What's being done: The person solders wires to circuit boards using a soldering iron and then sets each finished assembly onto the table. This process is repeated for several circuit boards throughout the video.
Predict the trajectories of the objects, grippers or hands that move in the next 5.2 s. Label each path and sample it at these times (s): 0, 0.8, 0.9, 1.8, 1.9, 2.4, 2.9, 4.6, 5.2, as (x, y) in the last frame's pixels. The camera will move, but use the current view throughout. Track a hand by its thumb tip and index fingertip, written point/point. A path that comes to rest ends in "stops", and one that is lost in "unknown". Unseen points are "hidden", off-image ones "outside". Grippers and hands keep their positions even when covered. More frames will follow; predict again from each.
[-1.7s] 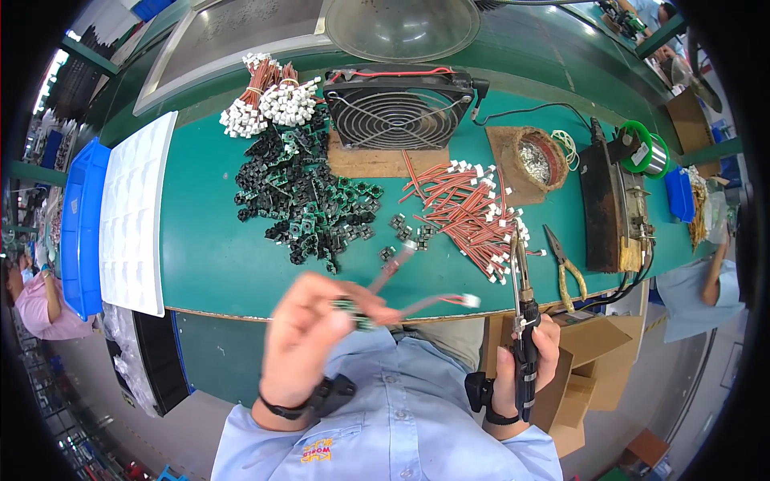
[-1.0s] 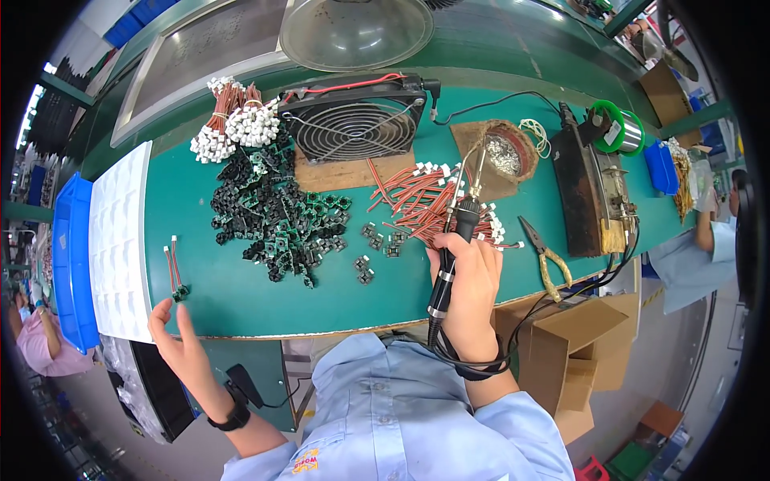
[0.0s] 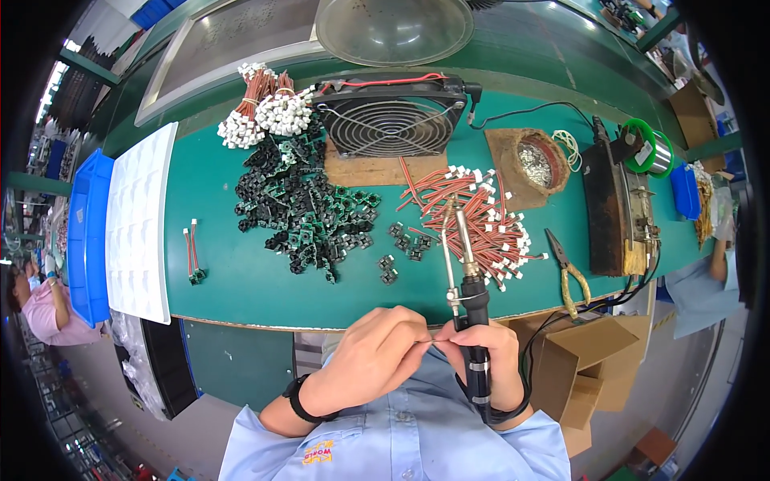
black soldering iron with solder feed tube: (474, 292) (494, 270) (490, 269) (482, 275) (477, 279) (473, 281) (473, 281) (467, 276) (460, 280)
small green and black circuit board: (330, 273) (346, 276) (357, 284) (423, 351) (422, 353) (426, 351) (430, 349) stops
red wire lead with white connector: (438, 340) (460, 330) (459, 332) (453, 353) stops
left hand: (421, 345)/(423, 336) (344, 282)/(336, 262) (356, 298)/(351, 277) (403, 347)/(426, 327) (401, 350)/(426, 328) unknown
right hand: (435, 347)/(458, 336) (444, 333)/(483, 315) (443, 334)/(483, 313) (429, 353)/(477, 330) (424, 357)/(468, 337) (422, 357)/(466, 337) (425, 356)/(468, 335) (428, 354)/(468, 329) (432, 354)/(465, 330)

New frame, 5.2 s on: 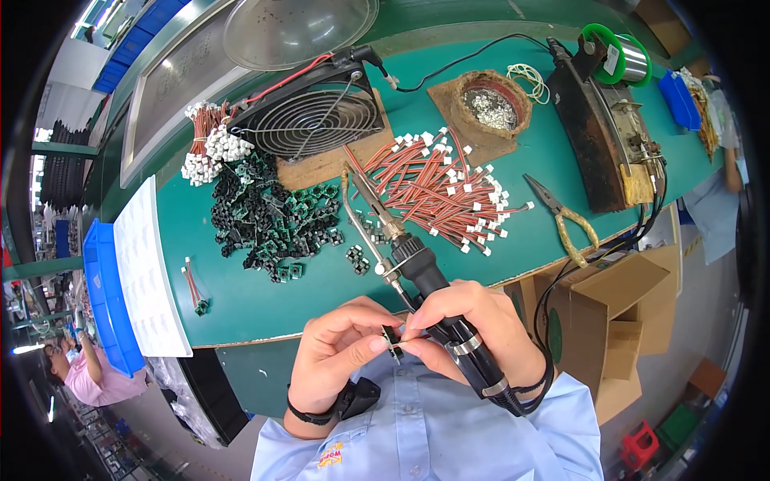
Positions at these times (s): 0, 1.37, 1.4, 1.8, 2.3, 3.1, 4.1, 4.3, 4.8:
black soldering iron with solder feed tube: (414, 259) (445, 331) (444, 331) (440, 332) (439, 332) (442, 337) (442, 338) (443, 341) (554, 226)
small green and black circuit board: (391, 342) (357, 276) (356, 277) (355, 277) (356, 278) (355, 280) (356, 283) (356, 283) (353, 306)
red wire lead with white connector: (416, 338) (379, 242) (378, 243) (377, 242) (378, 244) (373, 243) (378, 246) (376, 246) (390, 274)
left hand: (380, 344)/(393, 322) (351, 274)/(345, 273) (351, 273)/(346, 273) (351, 279)/(345, 275) (353, 280)/(347, 276) (351, 282)/(343, 279) (351, 286)/(346, 283) (351, 285)/(342, 282) (335, 297)/(336, 297)
right hand: (405, 342)/(424, 314) (447, 367)/(450, 337) (446, 368)/(447, 339) (443, 367)/(440, 341) (444, 368)/(440, 342) (444, 371)/(443, 347) (443, 378)/(447, 346) (443, 381)/(448, 346) (524, 233)/(552, 199)

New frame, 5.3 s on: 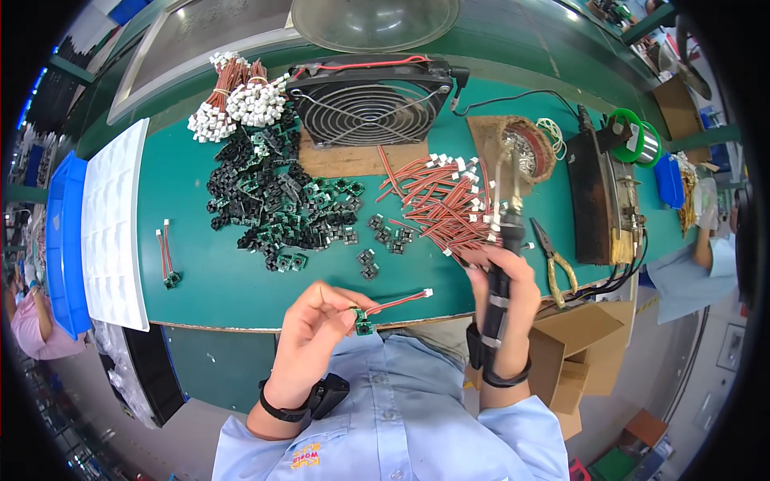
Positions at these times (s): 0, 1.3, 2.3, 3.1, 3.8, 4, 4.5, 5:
black soldering iron with solder feed tube: (511, 233) (517, 172) (473, 252) (460, 261) (445, 264) (444, 264) stops
small green and black circuit board: (362, 321) (355, 344) (386, 322) (387, 329) (376, 331) (376, 332) (375, 335) (376, 339)
red wire lead with white connector: (399, 301) (408, 326) (426, 302) (422, 315) (407, 318) (404, 320) stops
red wire lead with white connector: hidden hidden (440, 330) (435, 347) (427, 355) stops
left hand: (349, 313)/(348, 312) (336, 329)/(343, 326) (383, 334)/(384, 308) (371, 326)/(394, 312) (368, 323)/(383, 330) (367, 323)/(380, 328) (367, 326)/(375, 328) (368, 333)/(377, 331)
right hand: (474, 268)/(490, 252) (480, 214)/(483, 193) (428, 337)/(471, 291) (410, 355)/(459, 304) (396, 358)/(444, 321) stops

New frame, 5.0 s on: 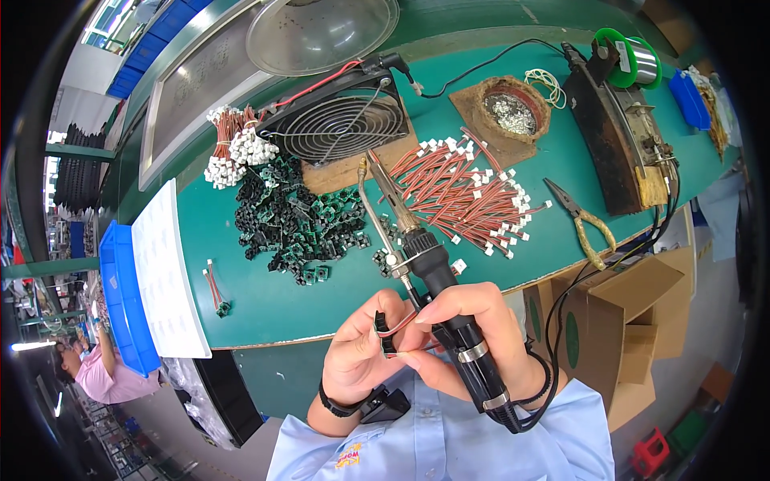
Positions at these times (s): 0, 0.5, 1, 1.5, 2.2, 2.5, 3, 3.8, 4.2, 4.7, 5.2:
black soldering iron with solder feed tube: (426, 255) (427, 256) (430, 256) (429, 260) (431, 257) (497, 220) (478, 339) (472, 343) stops
small green and black circuit board: (384, 334) (386, 335) (388, 336) (389, 337) (398, 335) (388, 312) (353, 279) (357, 283) (357, 284) stops
red wire lead with white connector: (410, 316) (412, 319) (415, 320) (414, 322) (420, 321) (418, 272) (358, 247) (358, 249) stops
red wire lead with white connector: (428, 348) (432, 350) (436, 351) (437, 352) (443, 341) (445, 303) (394, 252) (395, 253) (396, 255) stops
left hand: (369, 329)/(389, 326) (373, 331)/(389, 324) (372, 335)/(388, 324) (372, 339)/(388, 324) (381, 334)/(395, 322) (390, 316)/(399, 298) (374, 283)/(364, 278) (377, 288)/(364, 281) (370, 288)/(368, 276) (374, 289)/(370, 280) (370, 292)/(366, 282)
right hand: (406, 356)/(430, 309) (405, 357)/(431, 315) (412, 357)/(427, 320) (413, 359)/(428, 323) (428, 347)/(433, 314) (454, 310)/(471, 270) (468, 377)/(472, 358) (469, 380)/(472, 358) (472, 380)/(470, 364) (468, 384)/(475, 358) (466, 387)/(474, 360)

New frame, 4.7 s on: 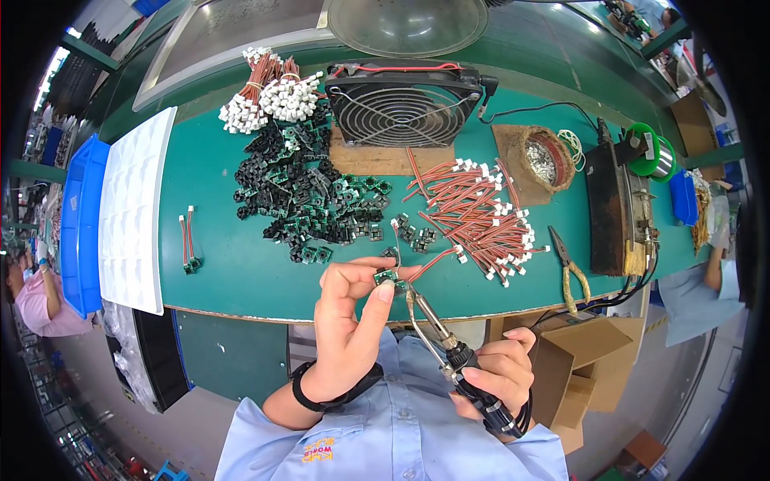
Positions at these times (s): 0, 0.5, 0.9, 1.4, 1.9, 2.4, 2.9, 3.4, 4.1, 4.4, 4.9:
black soldering iron with solder feed tube: (461, 358) (460, 360) (458, 362) (479, 371) (548, 261) (488, 218) (515, 220) (534, 233) (499, 288) (483, 292) (488, 285)
small green and black circuit board: (389, 280) (387, 281) (386, 282) (379, 282) (206, 285) (204, 300) (299, 337) (272, 304) (189, 264) stops
red wire lead with white connector: (397, 245) (396, 246) (394, 245) (393, 248) (217, 254) (218, 267) (318, 298) (298, 267) (191, 235) stops
red wire lead with white connector: (433, 261) (433, 262) (431, 260) (431, 267) (240, 257) (239, 271) (362, 317) (336, 281) (197, 236) stops
left hand: (383, 285)/(380, 275) (381, 287)/(378, 276) (381, 289)/(376, 277) (374, 287)/(369, 278) (201, 287)/(205, 274) (197, 302)/(200, 295) (283, 342)/(283, 326) (254, 309)/(252, 291) (400, 345)/(395, 318) (418, 346)/(418, 339) (418, 345)/(414, 334)
right hand: (446, 395)/(463, 370) (444, 396)/(461, 372) (445, 396)/(457, 379) (458, 404)/(476, 383) (507, 300)/(535, 279) (458, 254)/(462, 237) (476, 248)/(485, 237) (489, 262)/(507, 254) (446, 337)/(477, 329) (434, 349)/(460, 338) (437, 346)/(470, 328)

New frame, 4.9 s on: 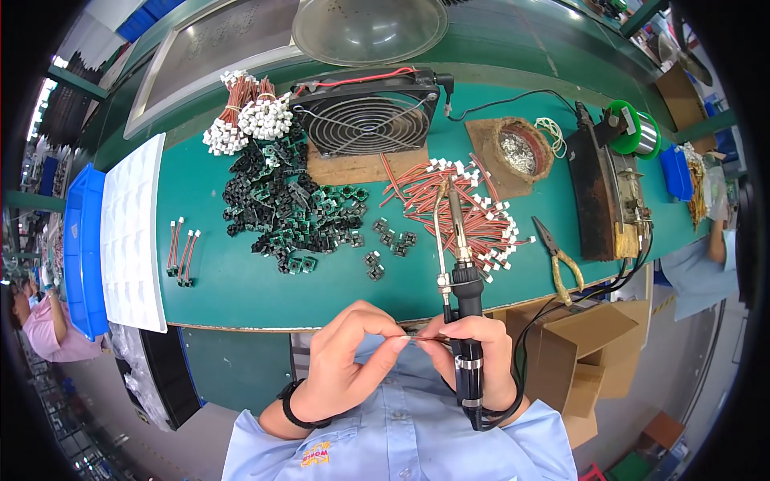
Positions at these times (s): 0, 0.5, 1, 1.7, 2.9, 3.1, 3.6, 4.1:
black soldering iron with solder feed tube: (467, 281) (466, 283) (481, 270) (478, 269) (472, 276) (487, 271) (500, 271) (497, 265)
red wire lead with white connector: (430, 339) (430, 345) (434, 338) (437, 341) (432, 349) (444, 344) (457, 331) (460, 325)
small green and black circuit board: (374, 266) (374, 266) (374, 266) (374, 266) (374, 266) (374, 266) (374, 266) (389, 282)
left hand: (402, 346)/(397, 335) (406, 348)/(405, 342) (393, 342)/(394, 332) (417, 350)/(416, 341) (397, 354)/(400, 341) (387, 341)/(385, 328) (373, 303)/(370, 287) (378, 295)/(378, 272)
right hand: (422, 345)/(450, 325) (423, 349)/(447, 328) (433, 342)/(470, 312) (433, 347)/(474, 312) (437, 347)/(471, 318) (444, 347)/(484, 312) (451, 340)/(488, 314) (455, 329)/(491, 302)

